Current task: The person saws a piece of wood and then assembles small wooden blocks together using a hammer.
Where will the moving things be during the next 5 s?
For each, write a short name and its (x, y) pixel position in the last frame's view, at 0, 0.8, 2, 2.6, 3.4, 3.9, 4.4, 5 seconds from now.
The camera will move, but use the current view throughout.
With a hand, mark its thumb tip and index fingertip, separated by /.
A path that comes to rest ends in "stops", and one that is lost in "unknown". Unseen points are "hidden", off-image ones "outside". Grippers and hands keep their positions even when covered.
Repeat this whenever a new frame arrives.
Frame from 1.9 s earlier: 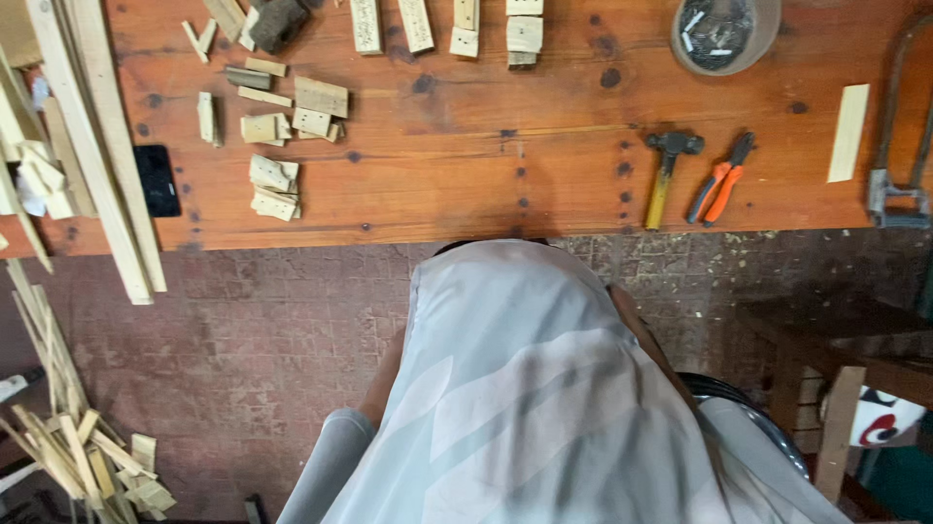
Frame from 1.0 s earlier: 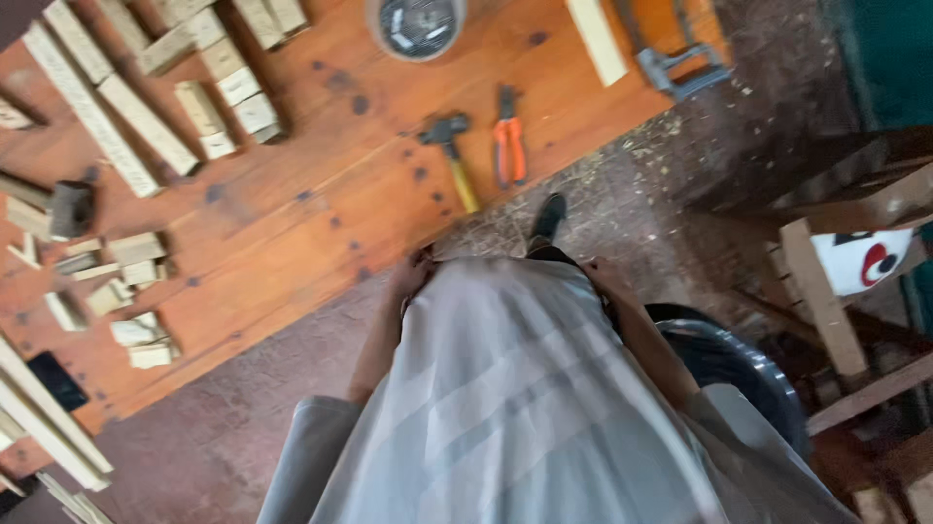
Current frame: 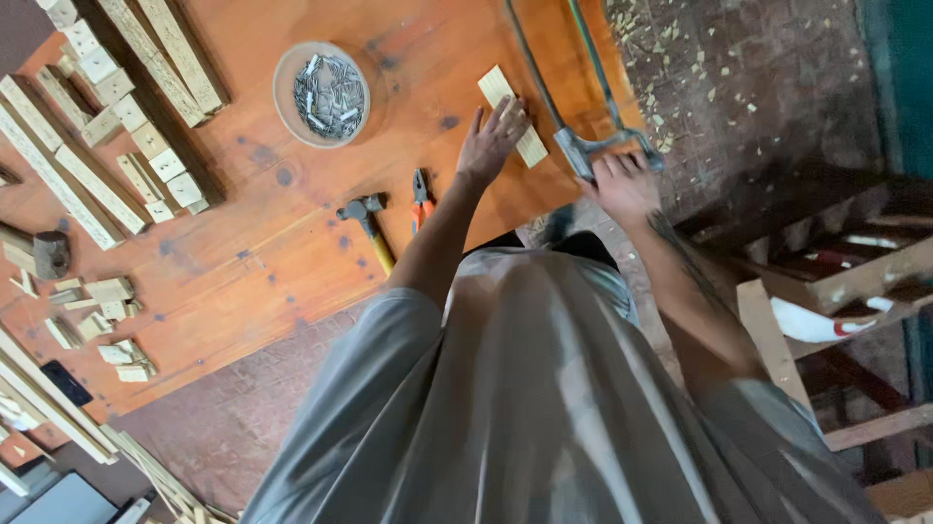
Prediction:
gray hacksaw: (580, 99) (764, 42) (677, 38) (678, 32) (655, 8) (637, 4) (673, 4) (641, 2)
flat pale wood strip: (513, 116) (572, 88) (570, 86) (575, 85) stops
left hand: (506, 143)/(525, 119) (586, 61)/(571, 30) (590, 27)/outside (591, 31)/(563, 3) (593, 26)/(563, 2) (594, 28)/(564, 4) (592, 23)/outside (590, 22)/outside
right hand: (578, 178)/(600, 167) (782, 104)/(769, 130) (706, 103)/(711, 134) (700, 91)/(712, 125) (668, 59)/(677, 90) (643, 38)/(644, 51) (684, 59)/(690, 84) (649, 36)/(658, 51)

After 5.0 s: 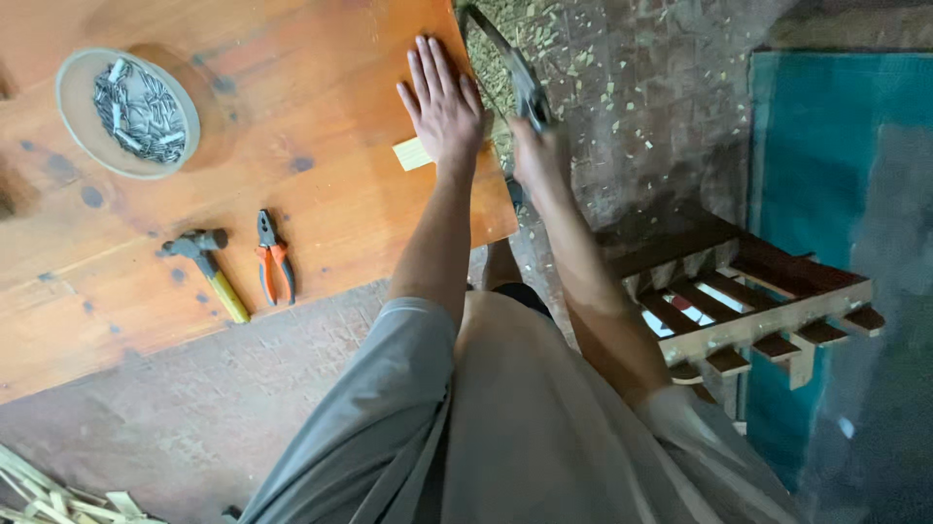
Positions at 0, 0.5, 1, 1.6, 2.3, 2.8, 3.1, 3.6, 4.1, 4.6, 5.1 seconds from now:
gray hacksaw: (515, 64) (505, 75) (517, 101) (499, 68) (508, 68) (500, 54) (521, 84) (508, 66) (562, 121) (545, 115) (544, 118)
right hand: (511, 114)/(521, 128) (501, 124)/(507, 145) (512, 169)/(522, 194) (499, 114)/(506, 139) (503, 129)/(515, 159) (501, 104)/(505, 126) (521, 151)/(530, 172) (511, 104)/(522, 135) (558, 195)/(559, 227) (544, 191)/(542, 225) (545, 197)/(544, 228)

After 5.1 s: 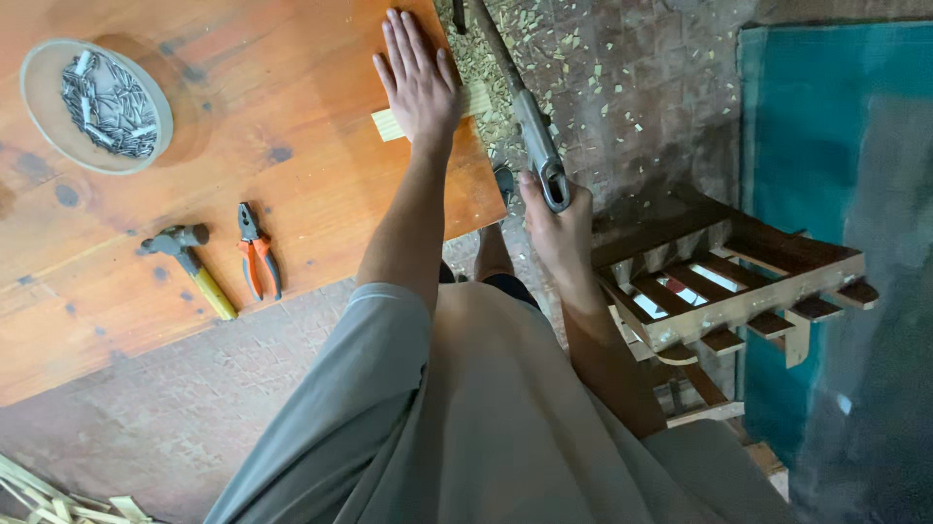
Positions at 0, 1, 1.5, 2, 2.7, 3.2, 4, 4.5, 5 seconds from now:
gray hacksaw: (522, 96) (508, 97) (478, 44) (476, 15) (495, 53) (475, 18) (485, 38) stops
right hand: (526, 178)/(527, 211) (511, 178)/(522, 218) (474, 82)/(480, 108) (473, 79)/(481, 102) (499, 140)/(508, 173) (480, 75)/(489, 94) (477, 84)/(494, 107) (499, 85)/(503, 101) (487, 93)/(495, 121)

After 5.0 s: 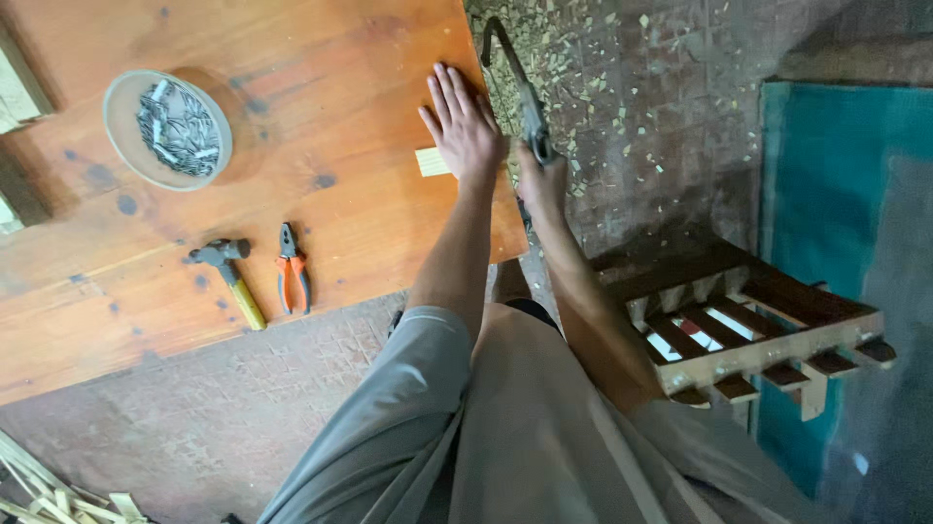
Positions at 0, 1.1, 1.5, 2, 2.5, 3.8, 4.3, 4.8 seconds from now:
gray hacksaw: (525, 90) (520, 92) (544, 130) (604, 102) (593, 155) (546, 120) (520, 90) (515, 87)
right hand: (519, 143)/(524, 168) (521, 129)/(530, 156) (540, 189)/(545, 215) (592, 157)/(590, 177) (586, 224)/(584, 233) (536, 176)/(538, 202) (518, 139)/(527, 164) (507, 126)/(514, 149)

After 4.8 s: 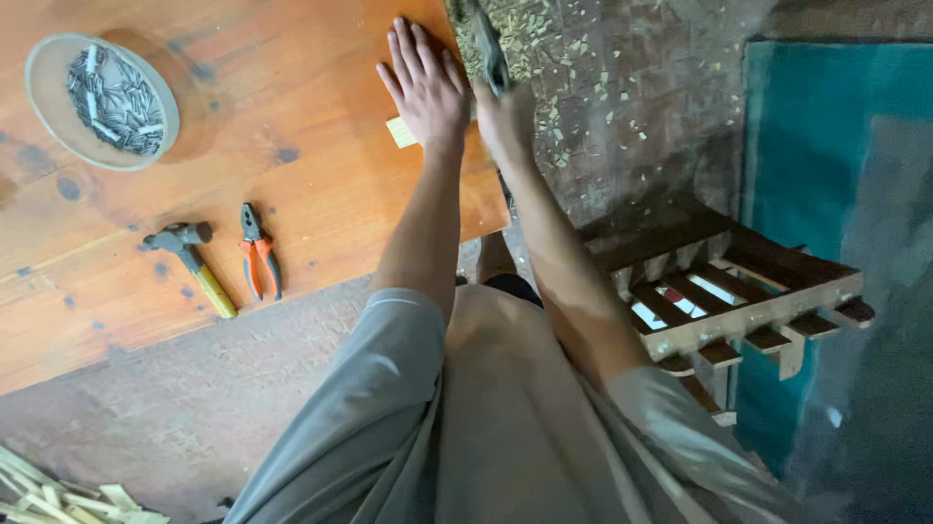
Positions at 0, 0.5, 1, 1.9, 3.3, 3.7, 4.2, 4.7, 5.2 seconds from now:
gray hacksaw: (487, 38) (506, 65) (485, 26) (495, 33) (505, 11) (538, 66) (524, 78) (491, 25) (511, 74)
right hand: (480, 83)/(488, 109) (506, 141)/(518, 175) (485, 82)/(493, 94) (489, 101)/(501, 127) outside (535, 140)/(531, 140) (517, 159)/(524, 189) (493, 87)/(503, 112) (505, 136)/(514, 156)

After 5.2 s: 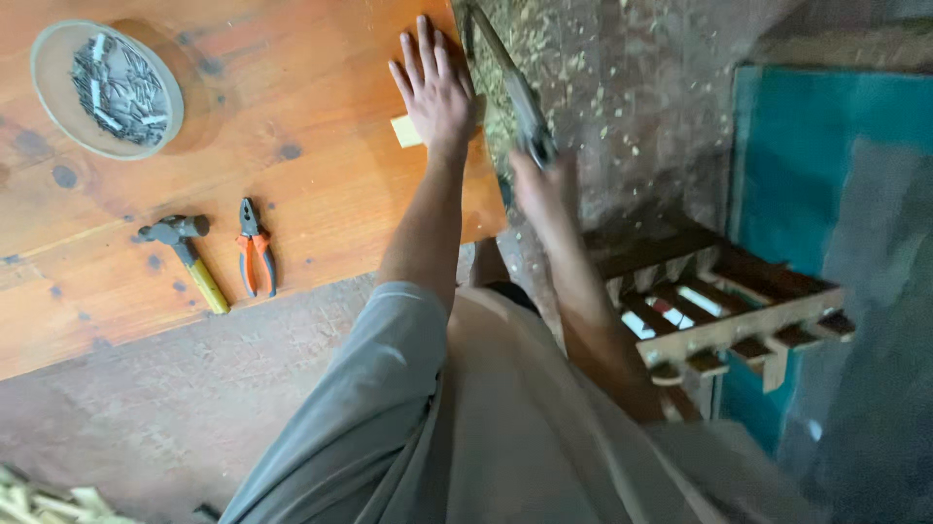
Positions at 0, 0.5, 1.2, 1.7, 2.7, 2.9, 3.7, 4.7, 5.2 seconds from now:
gray hacksaw: (515, 82) (540, 74) (501, 40) (501, 50) (494, 30) (505, 45) (493, 47) (527, 61) (503, 55)
right hand: (507, 141)/(516, 160) (527, 139)/(536, 154) (498, 95)/(505, 113) (494, 102)/(499, 112) (474, 40)/(479, 61) (493, 80)/(498, 101) (491, 90)/(498, 102) (529, 107)/(532, 120) (505, 108)/(512, 128)

